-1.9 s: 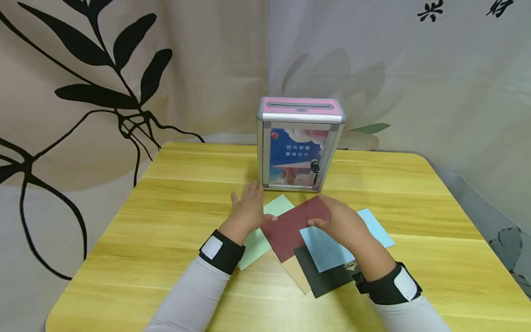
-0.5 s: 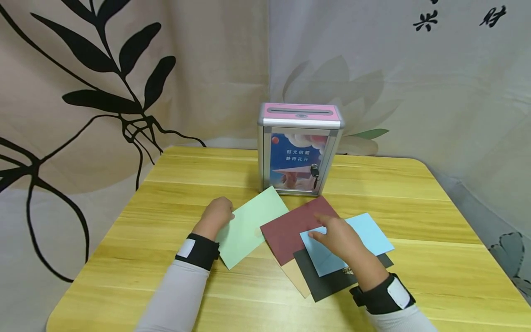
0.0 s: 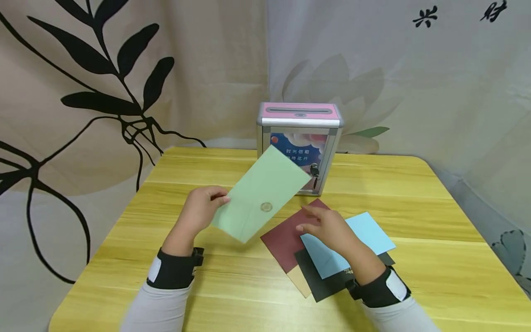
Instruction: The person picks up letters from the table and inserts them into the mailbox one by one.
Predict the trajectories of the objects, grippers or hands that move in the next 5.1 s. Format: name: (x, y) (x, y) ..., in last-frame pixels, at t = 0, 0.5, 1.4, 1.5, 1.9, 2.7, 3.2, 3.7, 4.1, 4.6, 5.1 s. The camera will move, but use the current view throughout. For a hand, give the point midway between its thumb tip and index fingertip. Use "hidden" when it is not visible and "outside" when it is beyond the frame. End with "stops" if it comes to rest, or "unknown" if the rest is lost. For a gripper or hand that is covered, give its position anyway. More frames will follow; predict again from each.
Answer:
light green envelope: (261, 195) (316, 144) (311, 78) (310, 78) (302, 88) (302, 95) (302, 101) (300, 108) hidden hidden hidden
left hand: (230, 198) (274, 158) (281, 92) (279, 95) (281, 92) (283, 93) (287, 94) (284, 113) (281, 123) (279, 114) (276, 188)
right hand: (302, 217) (318, 168) (323, 89) (321, 91) (317, 105) (326, 89) (326, 92) (322, 109) (320, 111) (324, 113) (332, 192)

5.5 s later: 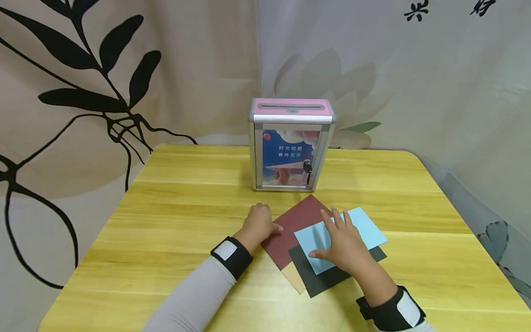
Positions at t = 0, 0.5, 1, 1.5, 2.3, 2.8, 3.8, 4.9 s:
dark red envelope: (295, 228) (295, 227) (280, 225) (259, 216) (310, 149) (314, 86) (295, 83) (295, 94)
left hand: (278, 224) (283, 231) (263, 222) (242, 208) (270, 164) (281, 98) (278, 86) (281, 90)
right hand: (318, 233) (321, 241) (325, 239) (322, 235) (311, 179) (329, 92) (313, 98) (323, 81)

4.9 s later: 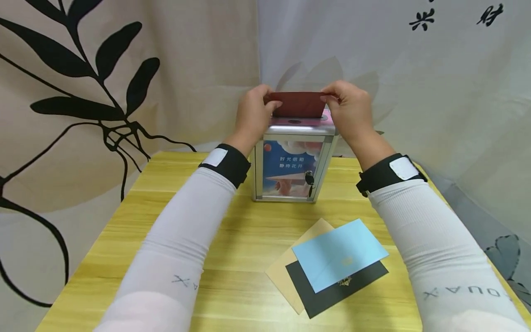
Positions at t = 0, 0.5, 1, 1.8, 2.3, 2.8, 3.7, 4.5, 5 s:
light blue envelope: (339, 254) (339, 254) (339, 254) (339, 254) (339, 254) (341, 255) (315, 236) (337, 118) (305, 82)
left hand: (282, 100) (275, 111) (273, 118) (273, 144) (318, 243) (322, 256) (296, 225) (285, 143) (278, 98)
right hand: (325, 92) (315, 111) (312, 116) (330, 172) (331, 249) (334, 257) (329, 263) (331, 163) (322, 103)

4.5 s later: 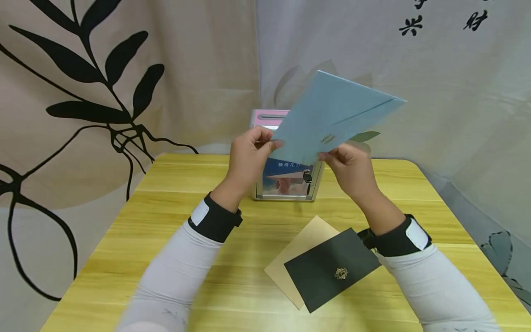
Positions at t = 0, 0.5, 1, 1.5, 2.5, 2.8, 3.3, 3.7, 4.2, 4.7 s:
light blue envelope: (329, 117) (300, 84) (294, 88) (298, 100) (293, 109) (292, 112) (289, 116) hidden hidden hidden
left hand: (281, 141) (275, 99) (274, 100) (277, 109) (281, 99) (279, 107) (277, 122) (275, 127) (276, 122) (300, 188)
right hand: (325, 160) (317, 104) (317, 115) (317, 95) (313, 99) (311, 107) (307, 114) (306, 116) (307, 119) (328, 181)

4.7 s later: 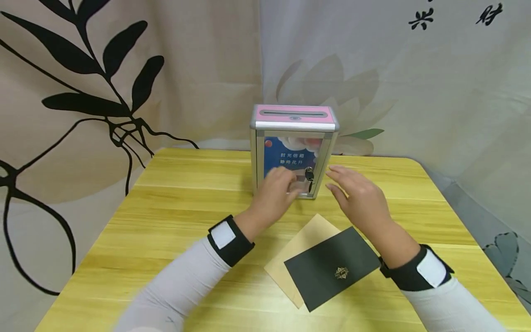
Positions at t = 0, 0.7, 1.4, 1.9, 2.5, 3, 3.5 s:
black envelope with gold emblem: (332, 267) (332, 268) (315, 254) (319, 245) (338, 167) (330, 94) hidden
tan envelope: (295, 250) (295, 250) (302, 231) (295, 279) stops
left hand: (301, 187) (315, 264) (299, 251) (302, 234) (299, 183) (290, 123) unknown
right hand: (330, 180) (328, 237) (328, 235) (329, 245) (339, 209) (334, 133) unknown

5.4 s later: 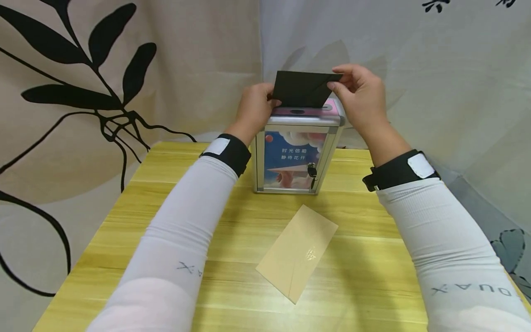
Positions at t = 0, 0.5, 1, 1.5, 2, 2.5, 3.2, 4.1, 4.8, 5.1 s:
black envelope with gold emblem: (303, 90) (302, 92) (300, 96) (299, 100) (298, 103) (298, 105) hidden hidden hidden hidden
tan envelope: (298, 253) (298, 253) (298, 253) (298, 253) (298, 253) (298, 253) (298, 253) (298, 253) (293, 248) (291, 243)
left hand: (282, 99) (283, 98) (285, 84) (283, 93) (282, 106) (278, 119) (276, 118) (291, 229) (288, 244) (284, 236)
right hand: (333, 77) (331, 77) (326, 82) (322, 92) (320, 102) (319, 104) (319, 104) (326, 217) (332, 238) (334, 236)

